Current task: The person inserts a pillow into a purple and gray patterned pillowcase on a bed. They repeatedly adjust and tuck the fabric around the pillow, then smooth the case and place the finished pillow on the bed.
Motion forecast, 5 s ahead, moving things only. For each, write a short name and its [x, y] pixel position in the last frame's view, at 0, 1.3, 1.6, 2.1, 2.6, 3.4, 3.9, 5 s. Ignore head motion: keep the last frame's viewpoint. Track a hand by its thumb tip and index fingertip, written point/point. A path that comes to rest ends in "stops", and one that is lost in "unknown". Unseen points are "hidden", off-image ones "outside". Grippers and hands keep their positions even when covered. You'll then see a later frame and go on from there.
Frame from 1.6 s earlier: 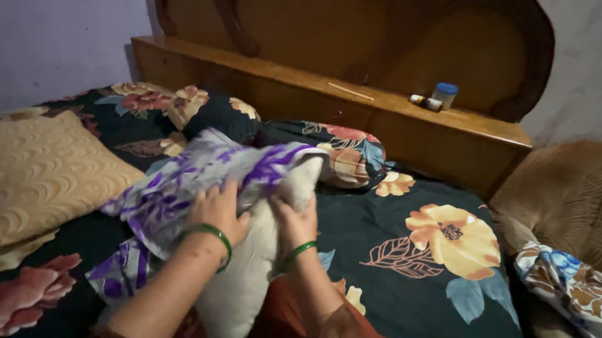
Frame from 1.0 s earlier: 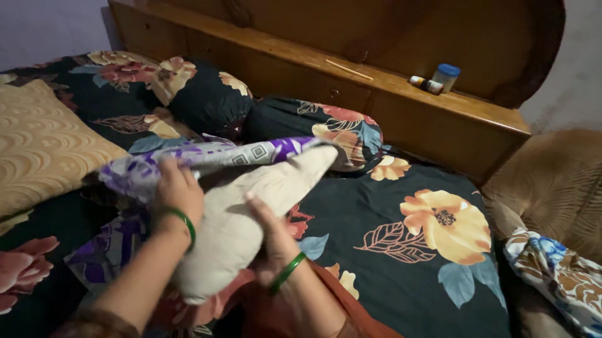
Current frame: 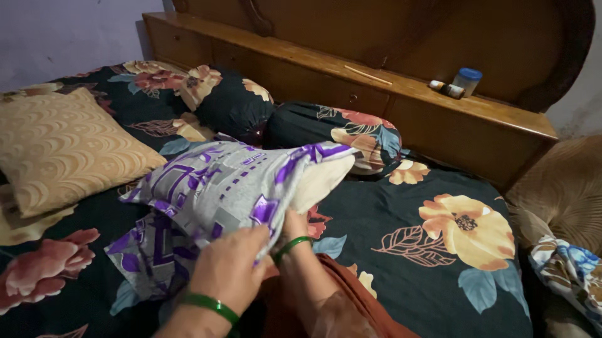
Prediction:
white pillow: [315, 186] [273, 223] [271, 232] hidden hidden hidden hidden hidden
purple and gray patterned pillowcase: [233, 188] [233, 156] [240, 141] [248, 179] [218, 156] [203, 166] [203, 172] [260, 158]
left hand: [266, 259]/[265, 239] [308, 139]/[310, 133] [294, 143]/[301, 124] [265, 108]/[271, 92] [220, 103]/[222, 96] [256, 194]/[269, 127] [260, 205]/[265, 128] [235, 165]/[261, 126]
right hand: [277, 195]/[283, 184] [287, 191]/[287, 179] [287, 189]/[298, 165] [259, 150]/[244, 154] [250, 138]/[225, 142] [282, 161]/[273, 157] [303, 158]/[292, 155] [302, 163]/[287, 166]

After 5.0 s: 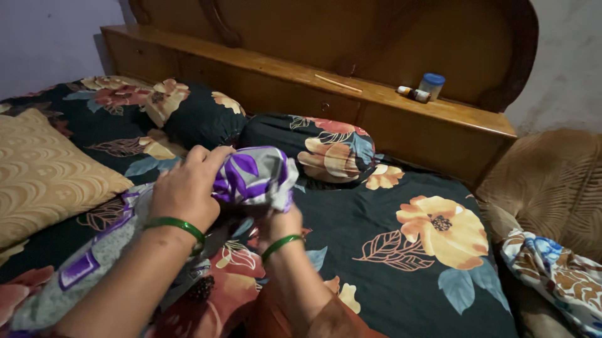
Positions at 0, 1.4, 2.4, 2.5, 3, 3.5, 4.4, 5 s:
purple and gray patterned pillowcase: [230, 183] [166, 145] [150, 157] [148, 157] [173, 190] [207, 258] [203, 251] [125, 247]
left hand: [204, 193]/[229, 151] [64, 161]/[74, 145] [75, 228]/[50, 204] [90, 218]/[46, 155] [108, 213]/[99, 171] [183, 251]/[177, 242] [143, 251]/[127, 260] [118, 293]/[127, 309]
right hand: [277, 183]/[262, 186] [121, 225]/[186, 168] [158, 181]/[188, 159] [157, 178]/[181, 158] [251, 166]/[243, 167] [326, 175]/[321, 172] [232, 204]/[239, 186] [151, 171]/[156, 136]

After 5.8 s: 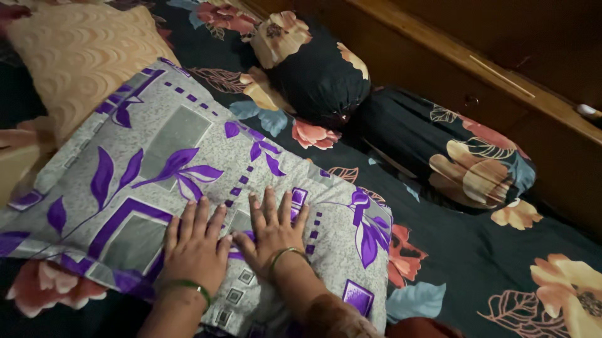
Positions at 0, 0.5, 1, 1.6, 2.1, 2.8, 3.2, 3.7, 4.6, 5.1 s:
purple and gray patterned pillowcase: [202, 192] [214, 193] [201, 201] [195, 196] [323, 163] [434, 202] stops
purple and gray patterned pillowcase: hidden hidden hidden hidden hidden hidden hidden [269, 233] outside outside
tan wave-patterned pillow: [89, 56] [89, 56] [89, 56] [89, 56] [89, 56] [89, 56] [89, 56] [89, 56] [89, 56] [138, 89]
left hand: [228, 238]/[220, 206] [229, 222]/[222, 203] [302, 222]/[295, 189] [293, 224]/[288, 192] [414, 172]/[409, 116] [459, 203]/[456, 158] [336, 192]/[323, 167] [193, 223]/[197, 211] [57, 194]/[23, 167] [69, 201]/[46, 180]
right hand: [236, 234]/[255, 194] [363, 225]/[393, 217] [375, 209]/[362, 217] [351, 221]/[348, 211] [558, 188]/[562, 165] [476, 192]/[489, 181] [325, 210]/[327, 185] [223, 287]/[233, 233] [132, 163]/[137, 161] [103, 140]/[86, 161]

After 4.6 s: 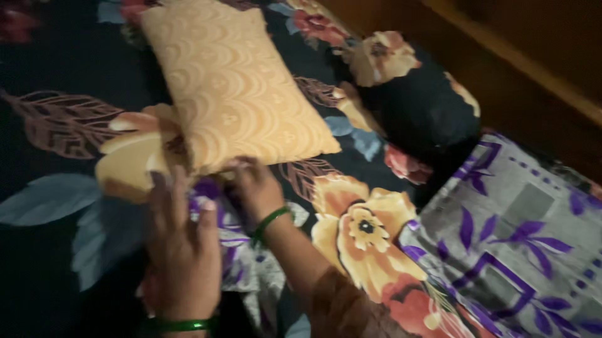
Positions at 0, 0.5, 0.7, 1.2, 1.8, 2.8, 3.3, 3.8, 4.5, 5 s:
purple and gray patterned pillowcase: [240, 249] [214, 228] [211, 219] [209, 215] [220, 234] [236, 244] [242, 226] [202, 231] [220, 237] [285, 290]
tan wave-patterned pillow: [235, 84] [222, 83] [228, 84] [235, 84] [306, 191] [298, 206] [287, 205] [300, 223] [320, 261] [316, 266]
left hand: [208, 203]/[175, 168] [208, 208]/[181, 180] [203, 209]/[176, 184] [220, 225]/[187, 193] [215, 226]/[190, 194] [244, 243]/[204, 198] [255, 239]/[214, 194] [232, 250]/[208, 204] [205, 238]/[218, 212] [227, 235]/[259, 192]
right hand: [240, 167]/[239, 163] [211, 138]/[187, 155] [220, 126]/[200, 130] [246, 119]/[240, 122] [442, 278]/[412, 266] [311, 181]/[331, 145] [335, 129]/[333, 139] [355, 163]/[370, 173] [314, 256]/[359, 209] [311, 255]/[351, 209]

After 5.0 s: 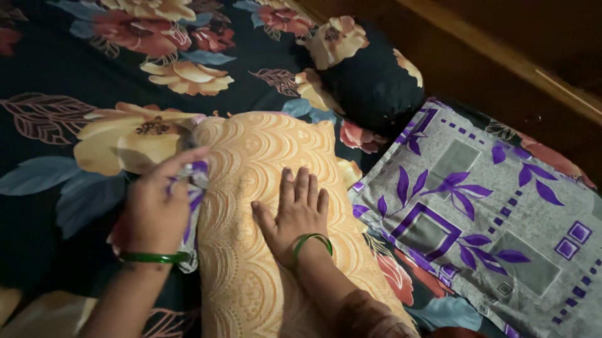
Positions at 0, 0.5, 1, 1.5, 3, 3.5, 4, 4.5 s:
purple and gray patterned pillowcase: [191, 192] [187, 195] [507, 295] [411, 279] [513, 225] [514, 224] [472, 196] [483, 249]
left hand: [177, 182]/[199, 149] [140, 144]/[178, 85] outside [542, 143]/[532, 42] unknown
right hand: [256, 205]/[294, 169] [278, 230]/[292, 190] [392, 249]/[352, 228] [580, 175]/[544, 156] [591, 190]/[559, 173] outside [585, 168]/[587, 139] outside/[591, 110]

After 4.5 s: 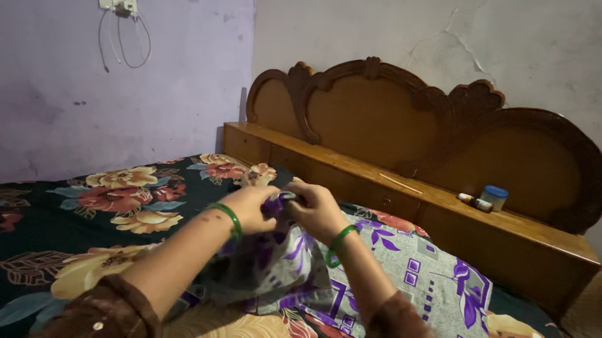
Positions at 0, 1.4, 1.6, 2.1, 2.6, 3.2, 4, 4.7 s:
purple and gray patterned pillowcase: [268, 258] [250, 254] [240, 262] [260, 233] [243, 257] [268, 245] [227, 232] [195, 269]
left hand: [275, 224]/[281, 201] [278, 202]/[272, 195] [258, 227]/[254, 216] [198, 236]/[189, 228] [261, 218]/[251, 191] [220, 252]/[220, 246] [173, 269]/[195, 245] [219, 308]/[219, 274]
right hand: [286, 204]/[280, 194] [273, 218]/[274, 212] [279, 207]/[274, 202] [321, 180]/[319, 168] [258, 219]/[259, 208] [311, 173]/[301, 178] [280, 213]/[267, 216] [237, 308]/[238, 292]

